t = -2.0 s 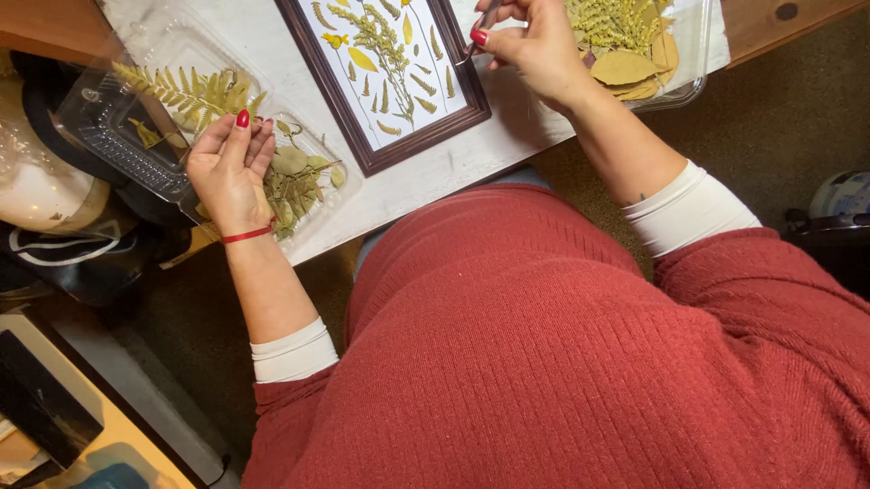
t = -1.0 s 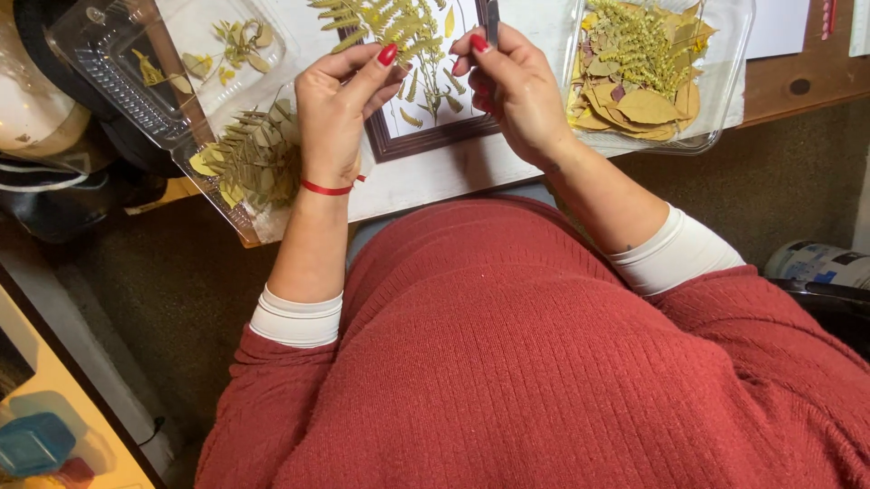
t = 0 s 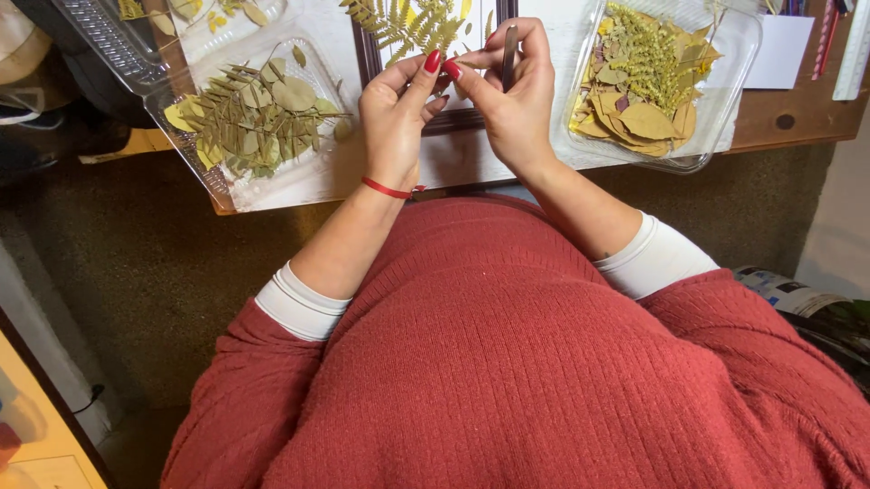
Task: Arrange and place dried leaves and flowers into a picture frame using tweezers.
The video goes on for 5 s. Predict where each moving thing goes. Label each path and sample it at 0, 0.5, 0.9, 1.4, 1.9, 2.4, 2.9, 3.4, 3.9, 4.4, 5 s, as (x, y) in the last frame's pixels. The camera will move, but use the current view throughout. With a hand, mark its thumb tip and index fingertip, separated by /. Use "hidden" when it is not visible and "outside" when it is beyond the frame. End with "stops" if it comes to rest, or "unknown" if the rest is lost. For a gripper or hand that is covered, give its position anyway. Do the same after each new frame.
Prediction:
dried fern frond: (408, 24) (402, 24) (426, 32) (452, 46) (426, 28) (420, 31) (413, 39) (407, 34) (404, 36) (410, 37) (288, 52)
curved metal tweezers: (510, 57) (531, 39) (518, 113) (518, 114) (555, 67) (524, 69) (518, 51) (511, 50) (511, 50) (503, 47) (572, 3)
small fern leaflet: hidden hidden hidden hidden hidden hidden hidden hidden hidden (447, 59) (519, 21)
left hand: (430, 64)/(439, 61) (420, 59)/(428, 59) (429, 72)/(441, 73) (444, 89)/(449, 78) (427, 70)/(422, 56) (433, 78)/(426, 67) (421, 85)/(418, 73) (415, 76)/(410, 63) (416, 78)/(410, 67) (419, 79)/(414, 68) (327, 89)/(314, 79)
right hand: (457, 68)/(495, 45) (476, 36)/(492, 26) (474, 90)/(481, 89) (476, 103)/(488, 93) (511, 76)/(543, 75) (474, 75)/(512, 86) (465, 72)/(508, 70) (522, 19)/(488, 37) (509, 58)/(507, 40) (492, 55)/(497, 35) (569, 5)/outside

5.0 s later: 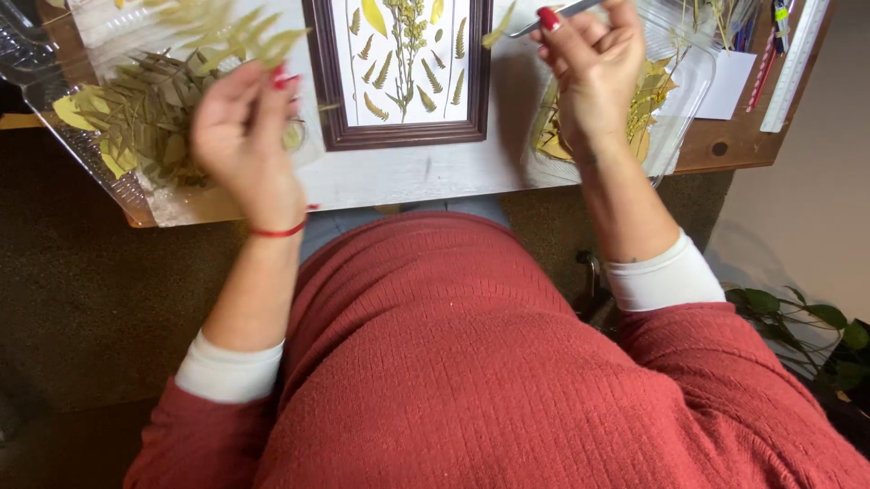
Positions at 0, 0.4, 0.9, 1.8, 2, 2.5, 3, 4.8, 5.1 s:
dried fern frond: (224, 27) hidden hidden hidden hidden hidden hidden outside outside
curved metal tweezers: (555, 16) outside outside outside outside outside outside hidden hidden
small fern leaflet: (499, 27) outside outside outside outside outside outside stops
left hand: (275, 78)/(258, 64) (24, 193)/(23, 187) (63, 192)/(51, 191) (36, 215)/(37, 210) (35, 218)/(37, 214) (33, 220)/(39, 217) (33, 218)/(40, 215) (70, 58)/(47, 40) outside
right hand: (552, 19)/outside outside outside outside outside outside outside unknown

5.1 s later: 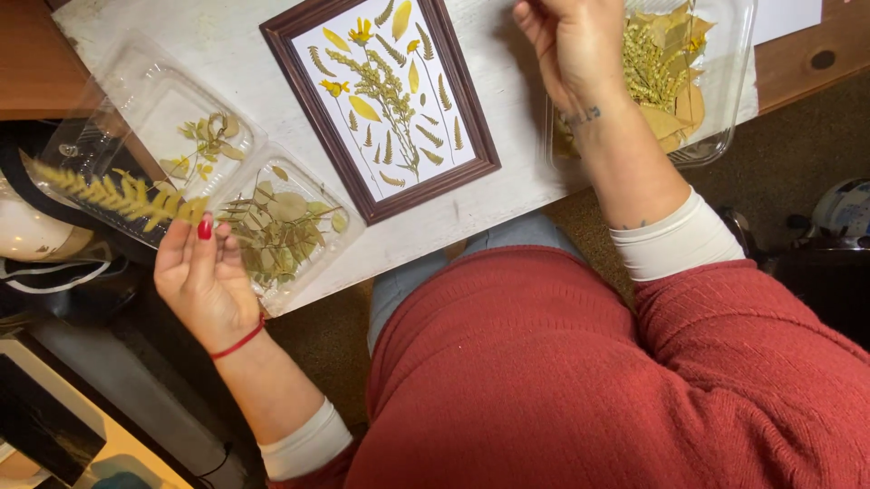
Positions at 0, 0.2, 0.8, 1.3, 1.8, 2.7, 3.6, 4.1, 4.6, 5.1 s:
dried fern frond: (120, 197) (142, 152) (183, 117) (226, 163) (242, 188) (245, 204) (228, 206) (224, 210) (227, 210) (202, 228)
curved metal tweezers: hidden (477, 11) (461, 35) (360, 172) (337, 162) (321, 185) (317, 178) (326, 187) (331, 172) (339, 162)
left hand: (203, 230)/(187, 221) (215, 192)/(197, 180) (232, 159)/(216, 141) (275, 204)/(264, 189) (288, 224)/(276, 209) (272, 234)/(279, 219) (263, 224)/(271, 211) (264, 224)/(269, 207) (264, 226)/(268, 211) (249, 244)/(258, 231)
right hand: outside outside (475, 20)/(478, 21) (367, 161)/(352, 156) (327, 200)/(333, 183) (303, 221)/(325, 206) (291, 212)/(319, 198) (295, 216)/(320, 203) (313, 189)/(307, 172) (341, 152)/(330, 158)

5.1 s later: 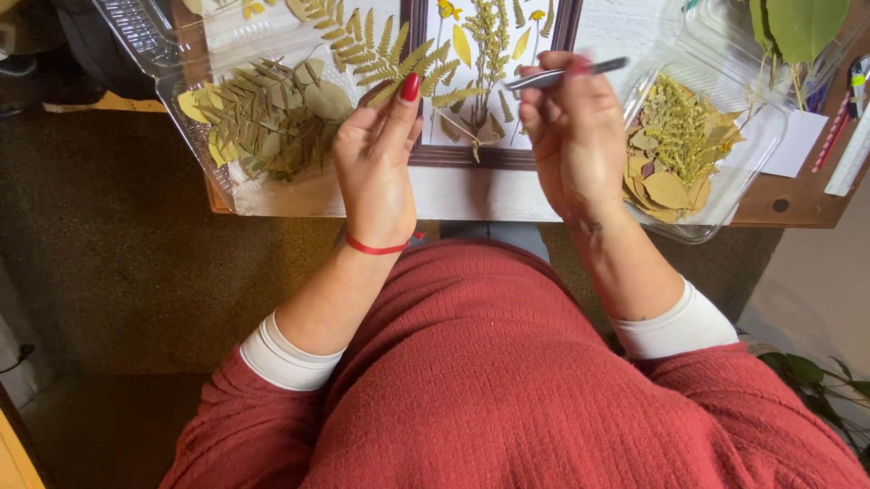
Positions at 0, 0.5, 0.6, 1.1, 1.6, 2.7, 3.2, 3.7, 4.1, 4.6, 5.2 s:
dried fern frond: (367, 48) (388, 52) (400, 55) (431, 73) (435, 74) (393, 52) (392, 49) (406, 41) (425, 66) (429, 77) (416, 68)
curved metal tweezers: (560, 75) (577, 68) (560, 73) (526, 77) (521, 79) hidden hidden hidden (534, 76) (521, 85) (517, 90)
left hand: (407, 98)/(414, 92) (408, 101)/(416, 90) (418, 99)/(426, 82) (440, 113)/(449, 104) (443, 115)/(450, 113) (421, 98)/(429, 93) (417, 100)/(421, 100) (436, 95)/(441, 84) (438, 108)/(446, 97) (440, 118)/(446, 107) (429, 106)/(436, 107)
right hand: (576, 66)/(550, 66) (568, 75)/(556, 71) (548, 84)/(543, 89) (472, 132)/(517, 114) (469, 132)/(511, 109) (588, 2)/(611, 12) unknown

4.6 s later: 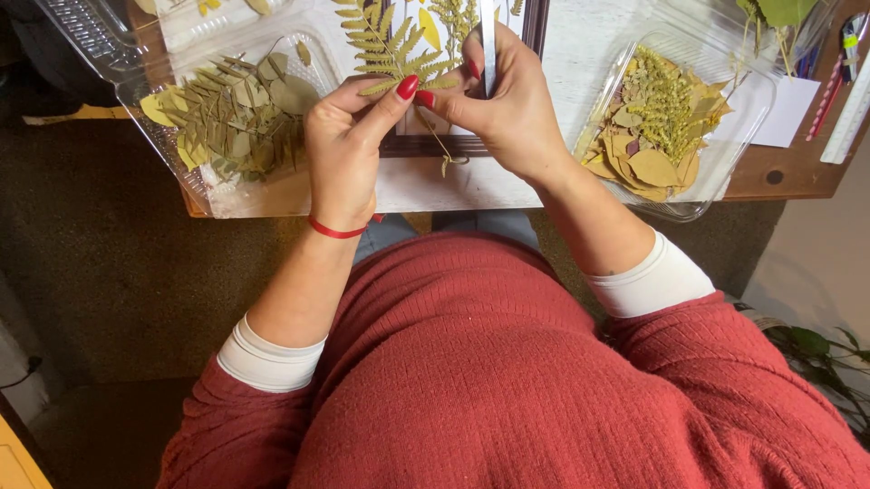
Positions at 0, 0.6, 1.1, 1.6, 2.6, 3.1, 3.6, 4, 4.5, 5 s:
dried fern frond: (389, 46) (380, 35) (380, 40) (359, 25) outside hidden hidden hidden hidden hidden
curved metal tweezers: (488, 48) (485, 53) (484, 59) (498, 59) outside outside (647, 10) outside outside outside
small fern leaflet: hidden hidden (437, 91) (447, 84) outside stops
left hand: (405, 91)/(410, 79) (393, 79)/(402, 80) (392, 83)/(397, 76) (378, 72)/(384, 62) outside unknown
right hand: (430, 94)/(477, 73) (418, 93)/(465, 78) (420, 97)/(468, 86) (427, 85)/(476, 86) outside outside/(679, 5) (623, 32)/(623, 6) outside outside outside

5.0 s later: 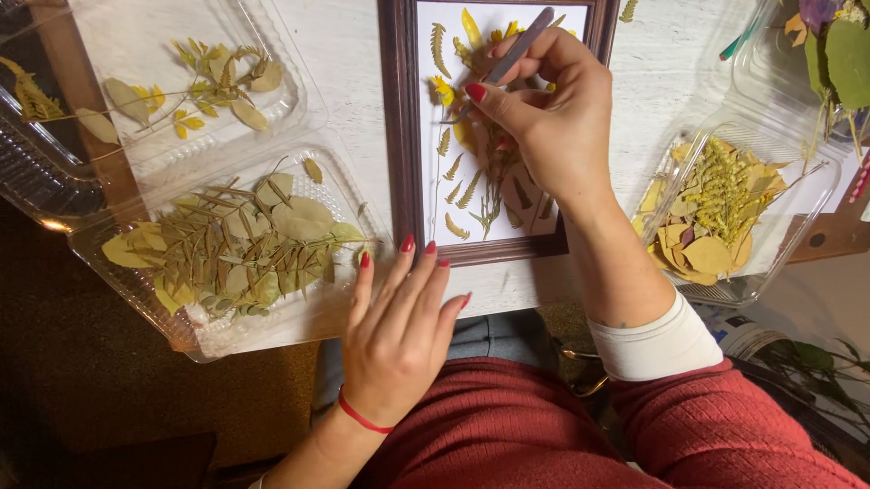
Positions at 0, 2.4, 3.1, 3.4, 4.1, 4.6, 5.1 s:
curved metal tweezers: (508, 58) outside outside outside (629, 52) (592, 50) (585, 44)
yellow flower on long stem: (443, 92) (284, 45) (224, 131) (239, 140) (285, 101) stops
left hand: (463, 301)/(441, 267) (376, 230)/(367, 213) (350, 269)/(344, 257) (367, 268)/(359, 257) (387, 255)/(379, 247) (379, 249)/(374, 244) (382, 249)/(374, 243)
right hand: (482, 89)/(503, 62) outside (596, 73)/(591, 93) outside (611, 58)/(625, 45) (578, 58)/(605, 28) (572, 51)/(597, 26)

